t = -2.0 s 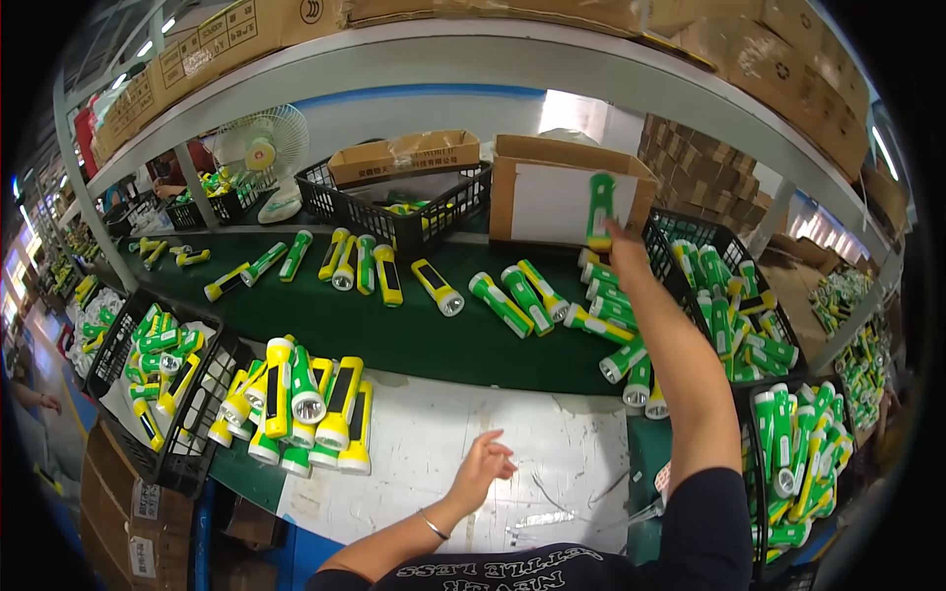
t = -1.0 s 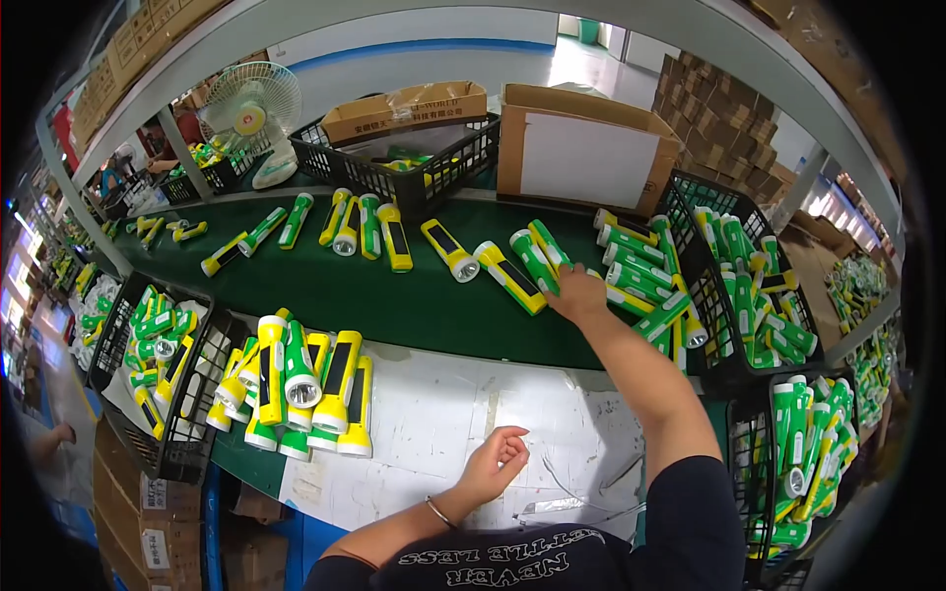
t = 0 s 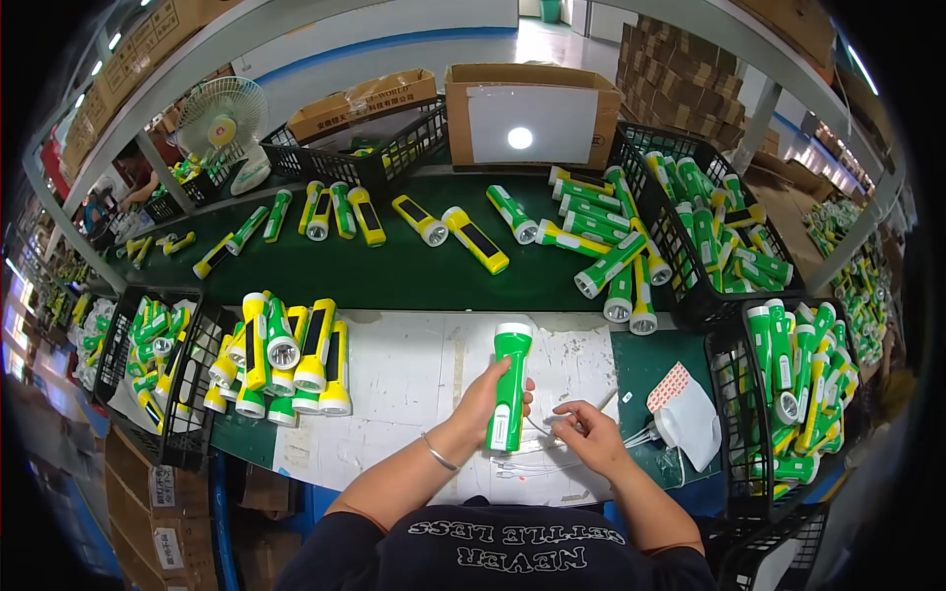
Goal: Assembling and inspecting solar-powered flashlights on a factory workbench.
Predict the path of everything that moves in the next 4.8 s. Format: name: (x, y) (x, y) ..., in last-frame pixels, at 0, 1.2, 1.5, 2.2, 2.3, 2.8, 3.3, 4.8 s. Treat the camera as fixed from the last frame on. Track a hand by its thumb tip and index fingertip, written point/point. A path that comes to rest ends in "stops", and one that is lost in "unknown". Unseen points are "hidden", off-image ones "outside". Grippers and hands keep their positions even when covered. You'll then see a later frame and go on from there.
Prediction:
green and yellow flashlight: (508, 387) (501, 387) (477, 376) (505, 401) (498, 402) (489, 400) (506, 403) (500, 392)
white charging cable: (544, 430) (546, 442) (547, 446) (547, 446) (547, 446) (523, 406) (547, 400) (533, 425)
left hand: (505, 361)/(521, 372) (481, 364)/(509, 360) (444, 347)/(482, 348) (485, 430)/(490, 393) (454, 430)/(461, 400) (491, 436)/(491, 386) (497, 401)/(510, 390) (494, 424)/(500, 374)
right hand: (555, 431)/(557, 415) (520, 425)/(527, 423) (504, 507)/(517, 498) (542, 420)/(538, 371) (555, 422)/(552, 367) (515, 414)/(527, 399) (552, 405)/(550, 403) (556, 424)/(563, 399)

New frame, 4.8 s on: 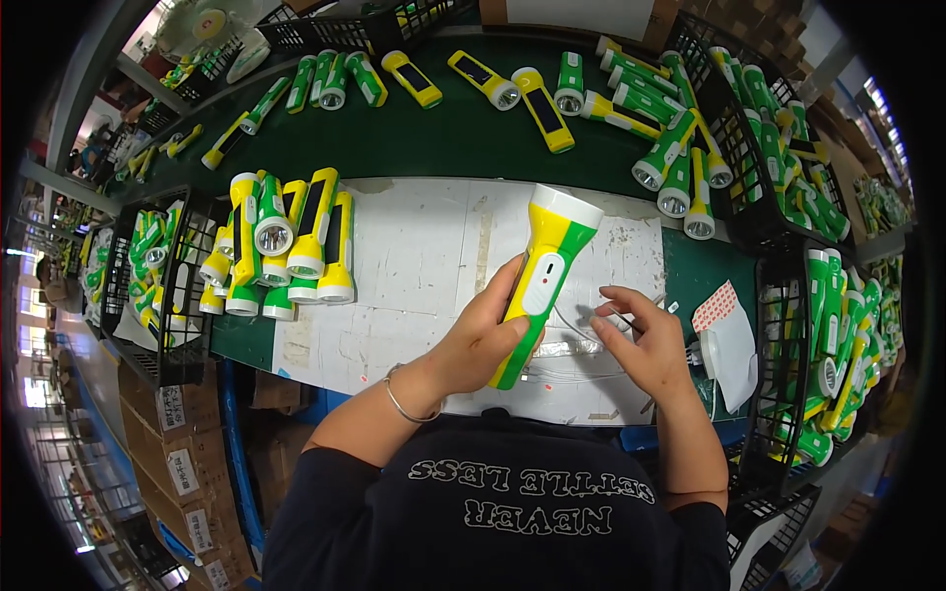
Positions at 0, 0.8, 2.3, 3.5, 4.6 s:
green and yellow flashlight: (541, 284) (609, 285) hidden hidden hidden
green and yellow flashlight: (698, 198) (698, 198) (523, 293) (529, 270) (531, 306)
left hand: (528, 325)/(538, 258) (523, 290)/(525, 235) (522, 259)/(546, 271) (507, 240)/(535, 237) (447, 328)/(460, 291)
right hand: (598, 329)/(608, 298) (591, 363)/(618, 322) (593, 312)/(597, 287) (528, 371)/(553, 367) (598, 347)/(603, 274)

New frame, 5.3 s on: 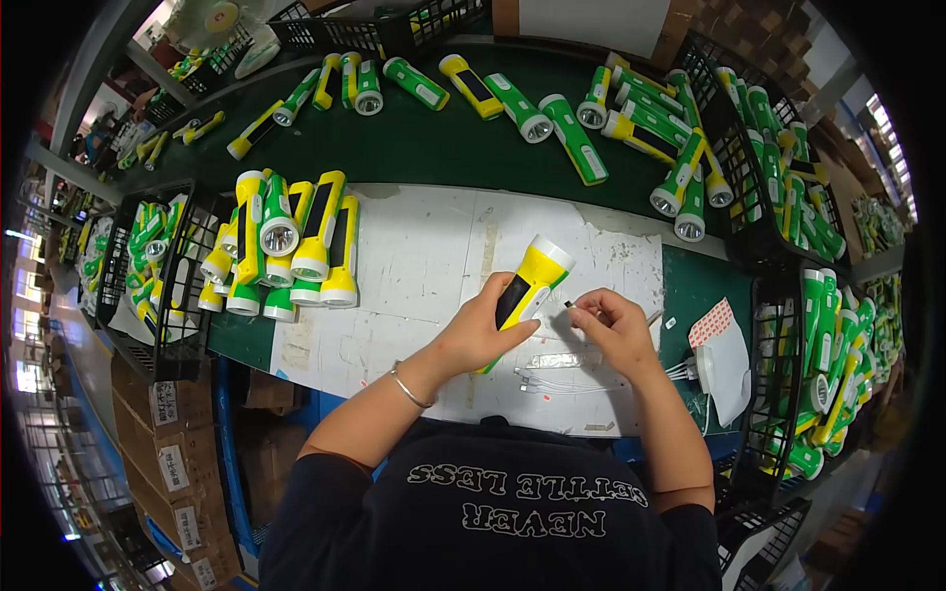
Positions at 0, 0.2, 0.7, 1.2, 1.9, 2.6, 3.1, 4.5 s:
green and yellow flashlight: (526, 300) (551, 301) (542, 282) (784, 179) hidden hidden hidden hidden
green and yellow flashlight: (690, 204) (690, 204) (690, 204) (690, 204) (644, 308) (527, 306) (543, 300) (532, 303)
white charging cable: (578, 315) (584, 314) (579, 328) (597, 357) (597, 357) (575, 338) hidden (585, 362)
left hand: (533, 330)/(518, 285) (557, 337)/(544, 293) (542, 310)/(526, 264) (533, 288)/(534, 248) (563, 313)/(566, 271) (527, 275)/(551, 295) (538, 271)/(558, 282) (472, 333)/(476, 297)
right hand: (573, 316)/(576, 311) (580, 318)/(579, 317) (571, 333)/(573, 330) (774, 200)/(783, 225) (669, 328)/(663, 264) (578, 341)/(576, 333) (559, 342)/(570, 345) (593, 343)/(594, 270)

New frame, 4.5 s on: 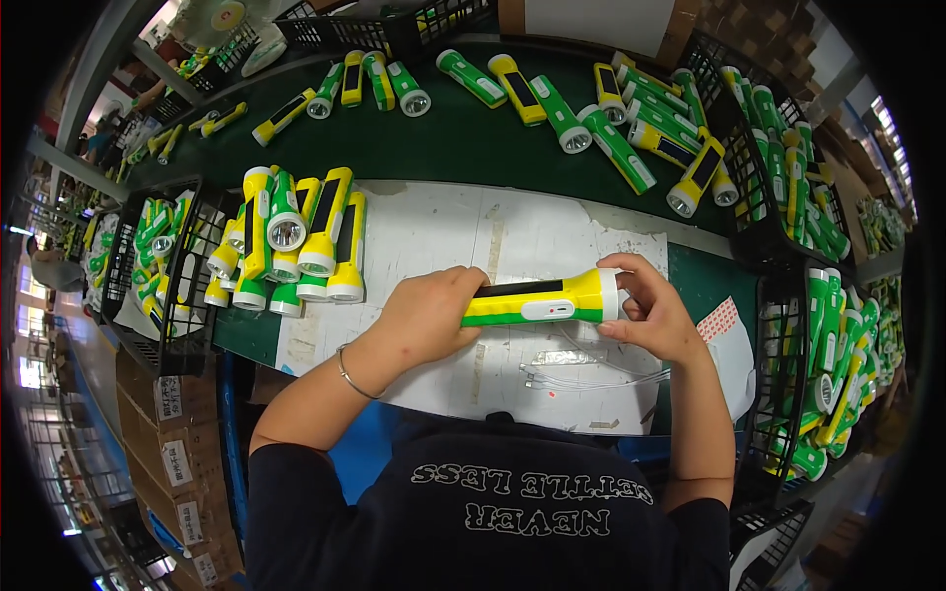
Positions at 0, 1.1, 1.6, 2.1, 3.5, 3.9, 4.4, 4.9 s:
green and yellow flashlight: (540, 300) (552, 292) (522, 269) (796, 176) hidden hidden hidden hidden
green and yellow flashlight: (696, 176) (696, 176) (696, 176) (696, 176) (534, 308) (540, 297) (522, 284) (541, 288)
white charging cable: (591, 359) (601, 298) (566, 340) (593, 364) (593, 364) (571, 333) (571, 363) (571, 363)
left hand: (479, 329)/(484, 293) (550, 329)/(533, 287) (542, 298)/(521, 265) (510, 268)/(542, 250) (534, 275)/(556, 295) (543, 270)/(554, 281) (493, 244)/(542, 273) (551, 306)/(545, 283)
right hand: (599, 340)/(601, 268) (577, 313)/(580, 317) (564, 358)/(570, 332) (781, 197)/(789, 223) (601, 317)/(595, 321) (576, 340)/(584, 339) (530, 429)/(547, 422) (590, 292)/(608, 281)

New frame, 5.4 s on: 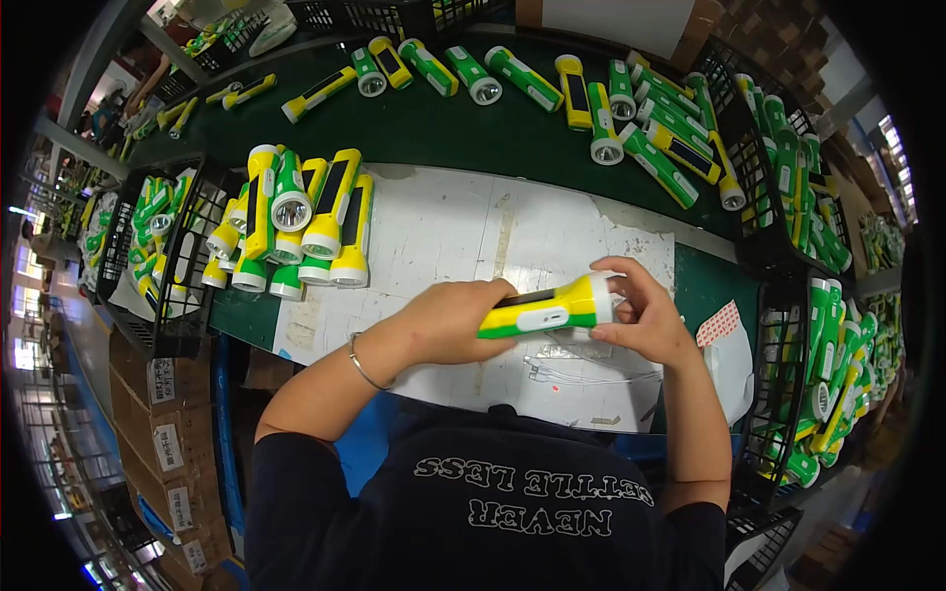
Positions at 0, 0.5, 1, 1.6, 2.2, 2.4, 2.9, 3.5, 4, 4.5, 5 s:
green and yellow flashlight: (544, 309) (551, 282) (571, 282) (544, 262) (805, 201) (803, 176) hidden hidden hidden hidden hidden
green and yellow flashlight: (658, 165) (658, 165) (658, 165) (658, 165) (658, 165) (658, 165) (601, 232) (551, 301) (561, 296) (544, 283) (570, 296)
white charging cable: (584, 359) (586, 300) (597, 302) (585, 348) (585, 348) (585, 348) (585, 348) (591, 342) (592, 348) (593, 353) (594, 359)
left hand: (500, 345)/(505, 304) (549, 327)/(533, 284) (558, 319)/(551, 272) (565, 295)/(540, 244) (549, 284)/(553, 239) (547, 283)/(551, 247) (561, 257)/(572, 249) (554, 267)/(568, 284) (567, 268)/(576, 272) (536, 248)/(562, 259) (557, 325)/(563, 281)
right hand: (596, 336)/(599, 268) (584, 312)/(584, 308) (590, 306)/(589, 306) (572, 331)/(587, 294) (800, 202)/(811, 230) (760, 184)/(785, 174) (604, 289)/(627, 281) (592, 342)/(601, 331) (579, 338)/(588, 336) (536, 370)/(565, 370) (602, 315)/(603, 260)

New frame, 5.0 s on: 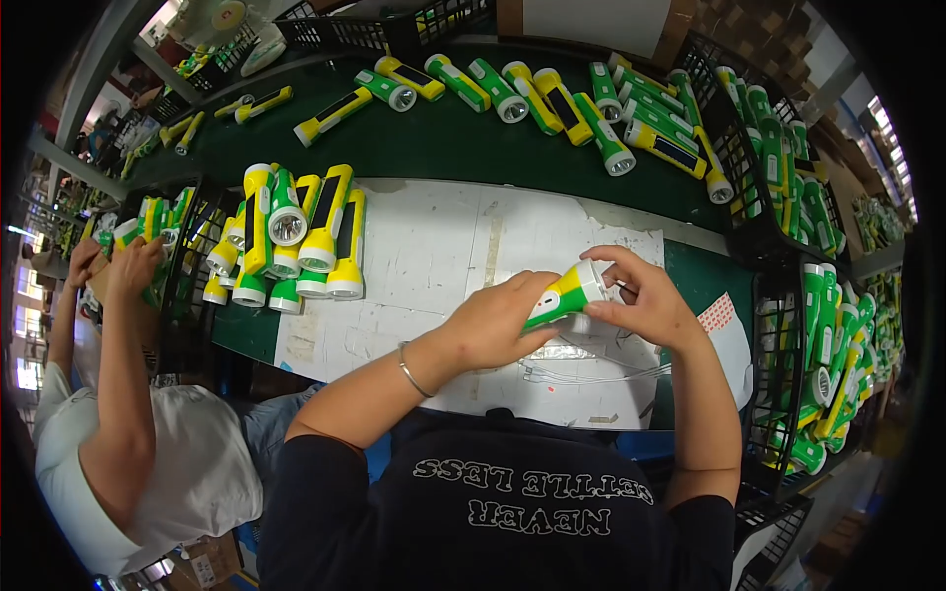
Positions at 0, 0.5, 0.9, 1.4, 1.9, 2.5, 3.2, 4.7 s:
green and yellow flashlight: (559, 297) (545, 303) (521, 304) (550, 296) (530, 280) (566, 317) (541, 304) hidden
green and yellow flashlight: (603, 134) (603, 134) (603, 134) (603, 134) (603, 134) (603, 134) (603, 134) (630, 149)
white charging cable: (588, 359) (588, 359) (550, 323) (582, 307) (589, 346) (590, 367) stops
left hand: (549, 327)/(554, 283) (477, 326)/(476, 292) (535, 330)/(525, 292) (559, 328)/(547, 287) (539, 309)/(521, 261) (570, 368)/(572, 322) (555, 274)/(562, 277) (535, 269)/(543, 252)
right hand: (593, 315)/(592, 261) (613, 341)/(618, 272) (553, 326)/(559, 315) (579, 315)/(579, 318) (592, 335)/(593, 327) (595, 282)/(599, 280) (571, 332)/(566, 343) (635, 186)/(647, 178)

